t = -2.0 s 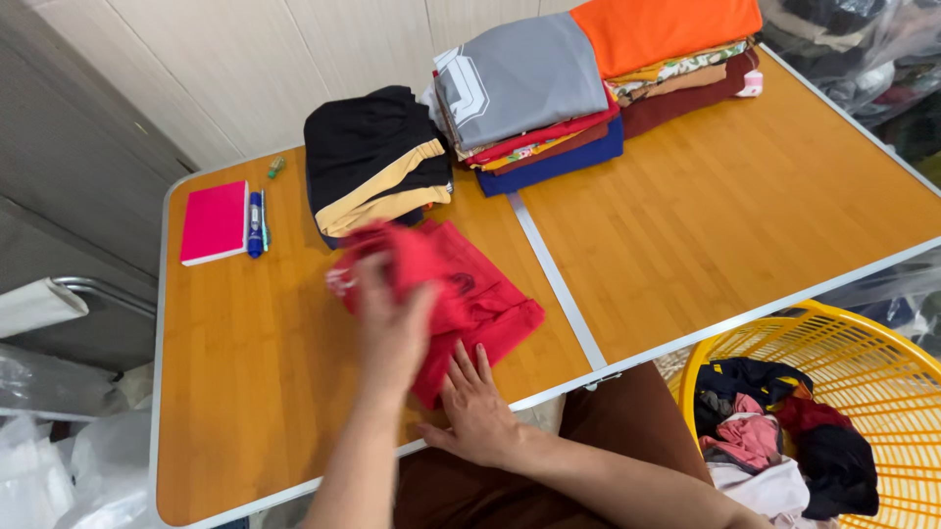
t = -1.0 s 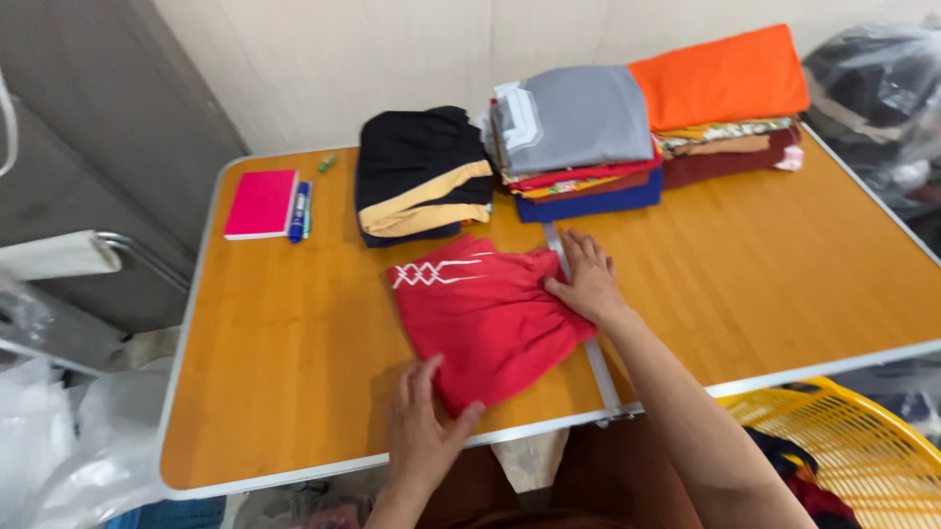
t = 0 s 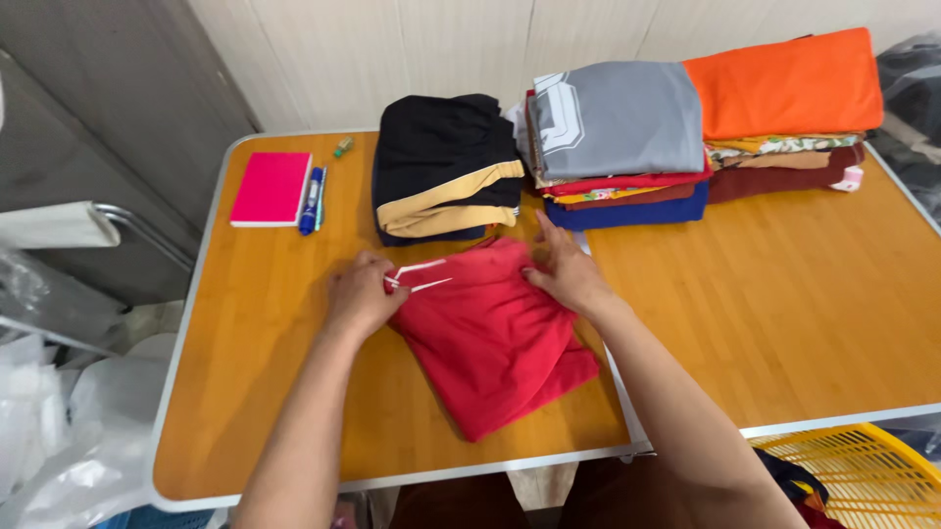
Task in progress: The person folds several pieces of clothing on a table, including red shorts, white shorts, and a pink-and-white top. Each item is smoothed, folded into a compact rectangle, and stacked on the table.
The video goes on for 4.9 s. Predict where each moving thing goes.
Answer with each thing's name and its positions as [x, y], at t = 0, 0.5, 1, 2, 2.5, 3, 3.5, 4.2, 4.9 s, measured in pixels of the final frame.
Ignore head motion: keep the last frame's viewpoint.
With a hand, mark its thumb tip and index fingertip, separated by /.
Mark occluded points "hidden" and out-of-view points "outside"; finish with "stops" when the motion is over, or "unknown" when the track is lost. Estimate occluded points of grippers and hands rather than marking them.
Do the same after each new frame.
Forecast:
red shorts: [490, 331] [492, 341] [501, 332] [512, 350] [518, 351] [517, 355] [518, 337] [514, 363] [497, 347]
left hand: [409, 294]/[394, 279] [440, 316]/[377, 255] [523, 435]/[514, 386] [497, 373]/[483, 367] [528, 344]/[536, 326] [537, 333]/[551, 322] [553, 347]/[569, 336] [510, 492]/[515, 453] [459, 437]/[457, 404]
right hand: [529, 279]/[542, 216] [527, 301]/[543, 269] [566, 325]/[586, 268] [575, 392]/[580, 374] [584, 381]/[584, 360] [526, 401]/[532, 387] [511, 436]/[527, 384] [589, 424]/[571, 393] [582, 377]/[576, 348]

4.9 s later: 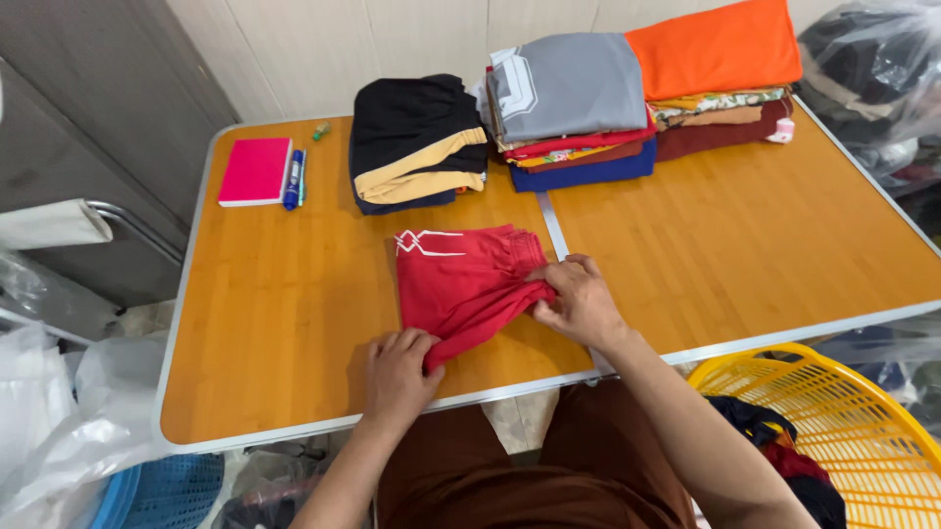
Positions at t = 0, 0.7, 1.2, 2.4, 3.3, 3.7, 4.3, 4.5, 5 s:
red shorts: [465, 287] [411, 160] [418, 136] [417, 116] [418, 134] [415, 134] [405, 124] stops
left hand: [438, 369]/[435, 342] [324, 92]/[323, 93] [359, 75]/[350, 95] [449, 163]/[439, 114] [452, 96]/[432, 69] [471, 106]/[451, 84] [474, 274]/[468, 250] [470, 265]/[452, 237] [472, 274]/[466, 242]
right hand: [539, 306]/[532, 281] [466, 72]/[463, 54] [451, 49]/[454, 36] [485, 209]/[476, 175] [489, 249]/[486, 219] [490, 249]/[485, 222] [495, 250]/[490, 226] [505, 259]/[500, 226] [638, 310]/[660, 277]

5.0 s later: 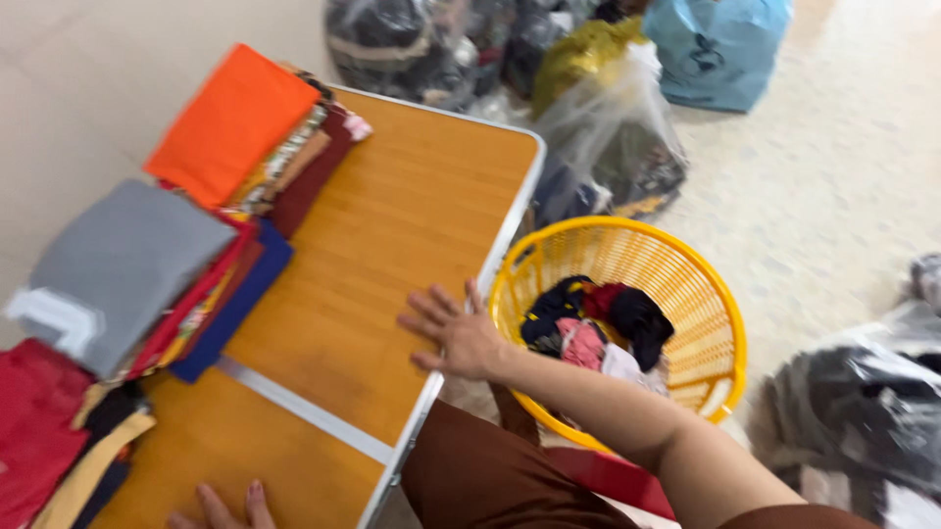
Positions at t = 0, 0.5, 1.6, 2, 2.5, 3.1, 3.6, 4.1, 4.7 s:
white shorts with green badge: [629, 367] [629, 367] [598, 349] [529, 315] [364, 423] [306, 495] [288, 489] outside outside
left hand: [262, 479]/[214, 475] [387, 310]/[349, 289] [495, 303]/[481, 257] [510, 342]/[495, 300] [262, 432]/[263, 413] outside outside outside outside
right hand: [415, 360]/[405, 314] [613, 300]/[630, 262] [586, 340]/[596, 344] [522, 322]/[528, 321] [505, 383]/[491, 371] [381, 285]/[371, 238] [451, 367]/[450, 349] [363, 405]/[343, 380] [417, 294]/[417, 296]

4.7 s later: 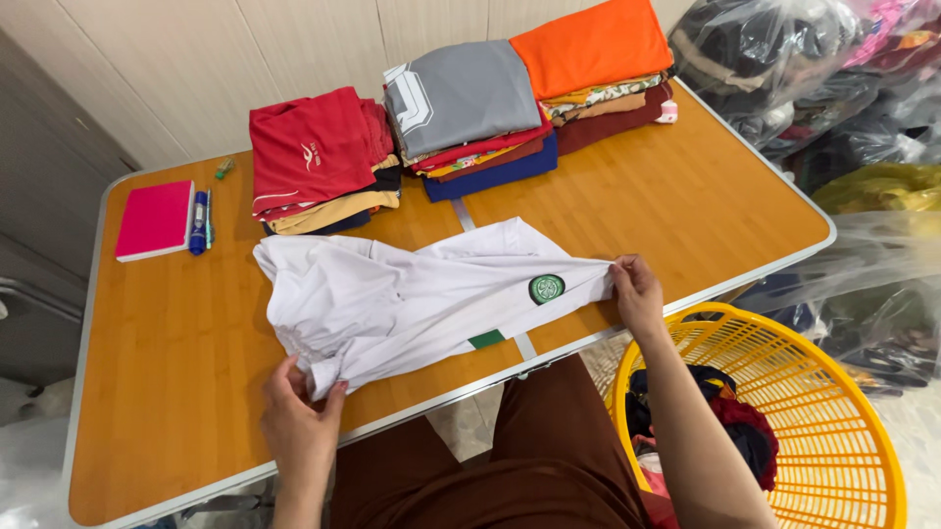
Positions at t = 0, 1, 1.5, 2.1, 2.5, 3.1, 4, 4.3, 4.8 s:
white shorts with green badge: [419, 301] [447, 328] [447, 313] [461, 320] [460, 320] [455, 314] [467, 323] [461, 300] [450, 313]
left hand: [342, 382]/[303, 362] [358, 354]/[291, 332] [330, 362]/[314, 339] [333, 359]/[322, 344] [332, 364]/[315, 342] [330, 358]/[315, 338] [344, 352]/[328, 335] [303, 344]/[282, 350] [277, 357]/[271, 332]
right hand: [615, 265]/[613, 266] [405, 243]/[412, 224] [476, 253]/[468, 243] [501, 218]/[504, 216] [512, 238]/[513, 220] [557, 246]/[558, 233] [542, 230]/[542, 223] [576, 193]/[579, 191] [584, 258]/[581, 224]

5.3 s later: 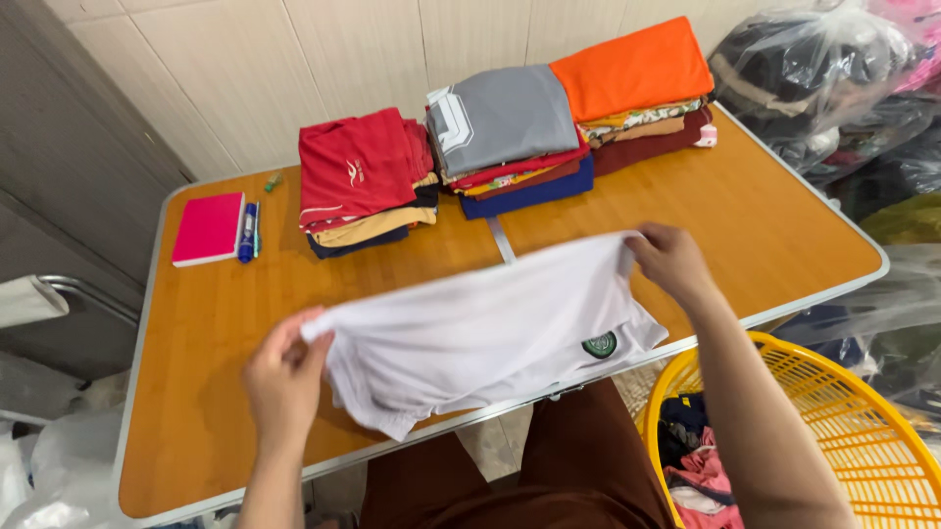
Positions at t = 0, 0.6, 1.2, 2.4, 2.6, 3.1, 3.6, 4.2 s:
white shorts with green badge: [485, 331] [474, 280] [476, 309] [475, 343] [478, 338] [516, 433] [488, 322] [459, 321]
left hand: [328, 342]/[317, 320] [410, 354]/[375, 329] [370, 424]/[359, 406] [346, 460]/[340, 441] [345, 448]/[326, 416] [299, 478]/[265, 455] [319, 275]/[300, 266] [387, 367]/[364, 355]
right hand: [634, 240]/[634, 249] [625, 304]/[632, 276] [639, 335]/[648, 316] [671, 343]/[665, 337] [674, 342]/[665, 335] [841, 324]/[829, 303] [743, 149]/[727, 138] [599, 376]/[605, 369]

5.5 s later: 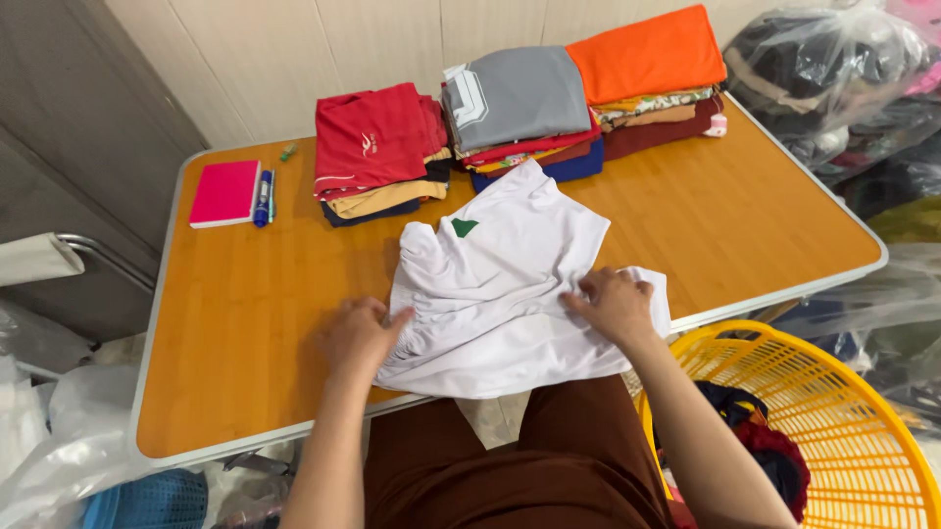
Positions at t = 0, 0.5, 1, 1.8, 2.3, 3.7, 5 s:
white shorts with green badge: [507, 294] [506, 300] [509, 297] [498, 297] [489, 313] [496, 272] [530, 283]
left hand: [409, 319]/[381, 320] [431, 355]/[394, 308] [419, 295]/[384, 286] [363, 249]/[348, 244] [354, 291]/[344, 279] [392, 216]/[344, 194] [450, 400]/[442, 359]
right hand: [571, 302]/[585, 293] [594, 251]/[591, 254] [610, 261]/[609, 266] [590, 295]/[598, 292] [547, 238]/[543, 214] [701, 275]/[710, 258] [752, 331]/[734, 312]

